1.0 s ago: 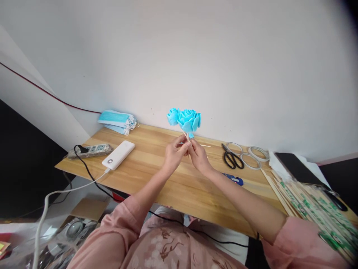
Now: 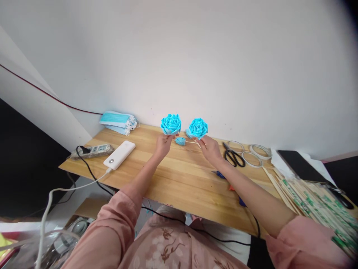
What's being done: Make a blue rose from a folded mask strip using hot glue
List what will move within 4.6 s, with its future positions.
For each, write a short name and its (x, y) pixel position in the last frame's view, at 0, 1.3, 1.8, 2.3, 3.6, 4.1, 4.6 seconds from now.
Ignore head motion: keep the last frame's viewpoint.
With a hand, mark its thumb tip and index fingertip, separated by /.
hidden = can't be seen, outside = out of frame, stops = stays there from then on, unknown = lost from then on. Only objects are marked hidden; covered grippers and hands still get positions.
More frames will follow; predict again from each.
large blue rose on a stick: (171, 124) (172, 140) (172, 141) (168, 135) (152, 128) (153, 129) (156, 130)
medium blue rose on a stick: (198, 129) (192, 142) (191, 145) (187, 134) (165, 121) (166, 121) (169, 123)
slim blue rosebud on a stick: (188, 134) (188, 134) (188, 134) hidden (189, 134) (204, 125) (215, 139)
left hand: (175, 134)/(177, 136) (182, 140)/(180, 141) (183, 140)/(180, 135) (182, 141)/(181, 139) (172, 135)/(172, 137) (173, 135)/(172, 137) (175, 137)/(174, 138)
right hand: (196, 139)/(194, 141) (191, 145)/(185, 142) (189, 145)/(187, 148) (185, 144)/(183, 147) (195, 141)/(195, 143) (202, 136)/(203, 138) (214, 140)/(208, 141)

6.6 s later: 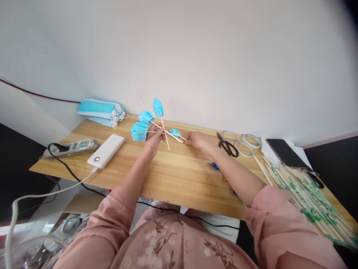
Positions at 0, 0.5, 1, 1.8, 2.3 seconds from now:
large blue rose on a stick: (139, 132) (144, 133) (147, 134) (151, 135) (157, 137)
medium blue rose on a stick: (145, 117) (153, 119) (157, 119) (161, 120) (169, 122)
slim blue rosebud on a stick: (158, 108) (165, 112) (167, 114) (173, 116) (183, 124)
small blue rose on a stick: (175, 133) (199, 123) (204, 136) (197, 111) (196, 126)
left hand: (166, 126)/(161, 125) (169, 132)/(166, 129) (172, 136)/(169, 132) (176, 137)/(173, 134) (182, 140)/(181, 140)
right hand: (187, 140)/(189, 141) (196, 135)/(192, 135) (202, 137)/(197, 139) (189, 133)/(192, 134) (180, 135)/(180, 139)

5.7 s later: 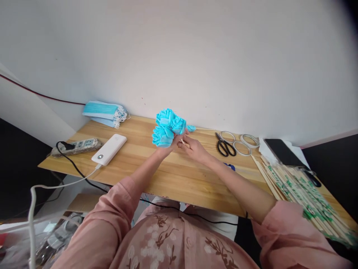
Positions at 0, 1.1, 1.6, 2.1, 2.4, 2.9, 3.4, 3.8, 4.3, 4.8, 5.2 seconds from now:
large blue rose on a stick: (163, 136) (195, 144) (198, 143) (195, 123) (186, 115) (180, 108) (216, 91) (215, 113) (204, 111) (187, 116) (164, 117)
medium blue rose on a stick: (166, 119) (188, 126) (187, 126) (182, 110) (179, 110) (171, 116) (169, 109) (172, 123) (174, 126) stops
small blue rose on a stick: (178, 126) (209, 127) (207, 126) (200, 120) (196, 116) (189, 111) (229, 100) (228, 119) (219, 114) (211, 119) (195, 114)
left hand: (183, 128)/(181, 134) (195, 147)/(191, 143) (195, 145)/(188, 143) unknown

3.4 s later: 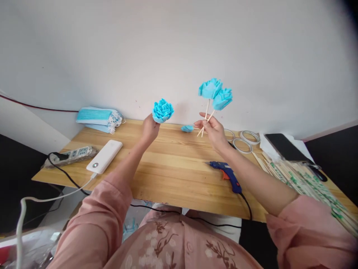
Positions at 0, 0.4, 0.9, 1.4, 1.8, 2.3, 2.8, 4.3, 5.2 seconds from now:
large blue rose on a stick: (210, 89) (211, 112) (200, 110) (182, 117) (158, 120) (158, 120) (157, 121) (155, 120) (158, 122)
medium blue rose on a stick: (163, 111) (168, 125) (170, 128) stops
slim blue rosebud on a stick: (187, 129) (187, 129) (187, 129) (187, 129) (187, 129) (187, 129) (187, 129) (188, 137) (184, 131)
small blue rose on a stick: (223, 99) (224, 119) (214, 114) (203, 120) (189, 115) (186, 122) (186, 126) stops
left hand: (160, 120)/(164, 121) (159, 125)/(162, 127) (162, 122)/(168, 118) (192, 130)/(192, 134) (169, 133)/(169, 135) (168, 133)/(169, 135) (167, 133)/(168, 136) (166, 133)/(166, 133) (170, 134)/(172, 136)
right hand: (201, 120)/(198, 116) (203, 127)/(201, 128) (199, 126)/(196, 127) (191, 138)/(189, 140) (203, 121)/(199, 123) (198, 129)/(193, 128) (195, 129)/(194, 132) (198, 139)/(192, 128) (172, 149)/(175, 150)

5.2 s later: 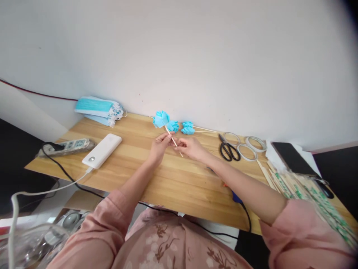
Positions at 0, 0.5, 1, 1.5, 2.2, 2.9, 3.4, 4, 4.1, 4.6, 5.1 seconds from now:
large blue rose on a stick: (161, 120) (253, 75) (217, 107) (216, 110) (193, 124) stops
medium blue rose on a stick: (173, 126) (173, 126) (172, 127) (170, 123) (172, 125) (173, 125) (173, 125) (173, 125) (173, 124) (169, 116) (172, 121)
left hand: (174, 134)/(175, 136) (157, 125)/(161, 118) (162, 124)/(166, 125) (161, 122)/(164, 124) (162, 122)/(165, 124) (163, 122)/(166, 123) (163, 122)/(166, 123) (163, 122)/(168, 123) (163, 121)/(167, 123) (163, 119)/(164, 122) (168, 118)/(166, 122)
right hand: (173, 149)/(176, 150) (216, 118)/(218, 122) (212, 133)/(210, 133) (208, 133)/(204, 136) (212, 129)/(207, 130) (210, 129)/(204, 130) (210, 129)/(202, 128) (210, 129)/(203, 126) (211, 129)/(202, 126) (232, 131)/(233, 131) unknown

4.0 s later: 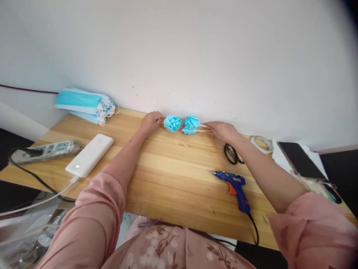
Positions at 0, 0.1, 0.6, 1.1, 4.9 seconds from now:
medium blue rose on a stick: (172, 123) (172, 122) (168, 113) (170, 119) (172, 128)
left hand: (161, 120)/(166, 121) (161, 119)/(165, 121) (161, 117)/(162, 120) (166, 116)/(164, 121) (145, 173)/(151, 170)
right hand: (213, 128)/(205, 124) (213, 128)/(204, 123) (240, 132)/(240, 132) unknown

